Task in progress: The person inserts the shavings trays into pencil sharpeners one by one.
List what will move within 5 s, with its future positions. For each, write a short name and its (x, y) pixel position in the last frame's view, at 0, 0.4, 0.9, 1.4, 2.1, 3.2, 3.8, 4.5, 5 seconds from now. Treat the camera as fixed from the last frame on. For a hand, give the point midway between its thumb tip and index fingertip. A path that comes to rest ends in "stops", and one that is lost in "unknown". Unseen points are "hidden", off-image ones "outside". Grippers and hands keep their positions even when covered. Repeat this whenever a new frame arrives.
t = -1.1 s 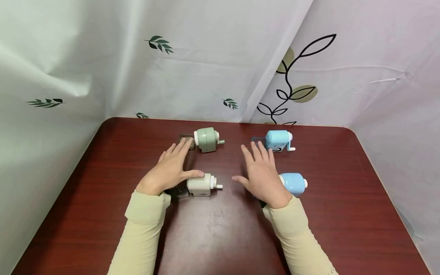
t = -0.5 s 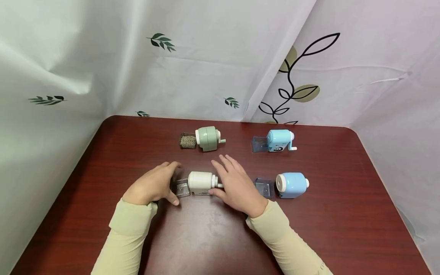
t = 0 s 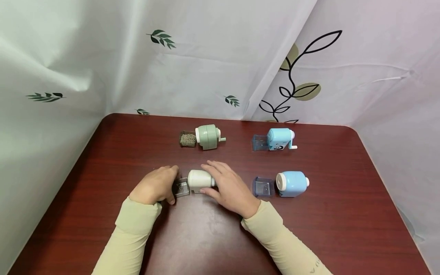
left hand: (169, 195) (162, 190) (167, 184) (172, 180) (172, 182) (177, 186) (181, 188) stops

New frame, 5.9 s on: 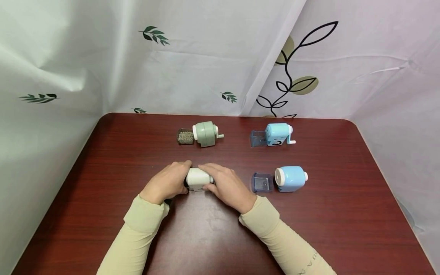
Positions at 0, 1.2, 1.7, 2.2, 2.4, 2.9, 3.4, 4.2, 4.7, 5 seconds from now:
left hand: (183, 184) (189, 184) (190, 184) (191, 184) (195, 178) (238, 179) (257, 177) (253, 182) (258, 183) (259, 184)

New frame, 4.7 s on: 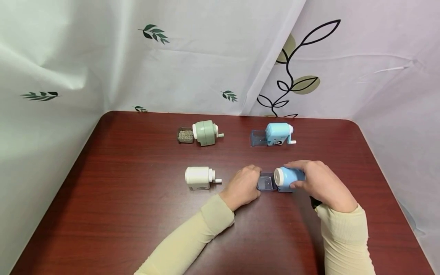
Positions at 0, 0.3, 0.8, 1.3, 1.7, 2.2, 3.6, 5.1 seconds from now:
translucent dark blue shavings tray: (266, 182) (267, 182) (269, 182) (269, 182) (270, 182) (271, 182) (274, 184) (276, 185)
left hand: (257, 183) (258, 184) (262, 183) (263, 183) (264, 184) (266, 184) (272, 185) (275, 183)

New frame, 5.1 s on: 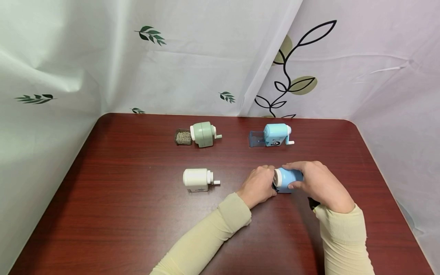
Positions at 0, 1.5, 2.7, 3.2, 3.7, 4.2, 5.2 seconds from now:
left hand: (274, 184) (277, 183) (266, 171) (246, 150) (196, 122) (176, 130) (175, 136)
right hand: (285, 179) (285, 179) (277, 174) (247, 165) (228, 151) (224, 149) (215, 140)

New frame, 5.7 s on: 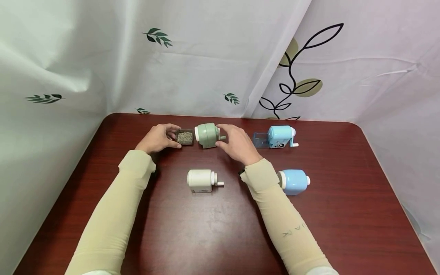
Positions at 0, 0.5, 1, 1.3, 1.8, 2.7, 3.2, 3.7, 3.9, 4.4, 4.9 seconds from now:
clear tray filled with pencil shavings: (184, 137) (183, 139) (186, 141) (187, 141) (190, 142) (193, 142) stops
left hand: (176, 138) (174, 139) (177, 141) (179, 142) (182, 143) (186, 141) (187, 141) (189, 140) stops
right hand: (213, 133) (207, 129) (202, 130) stops

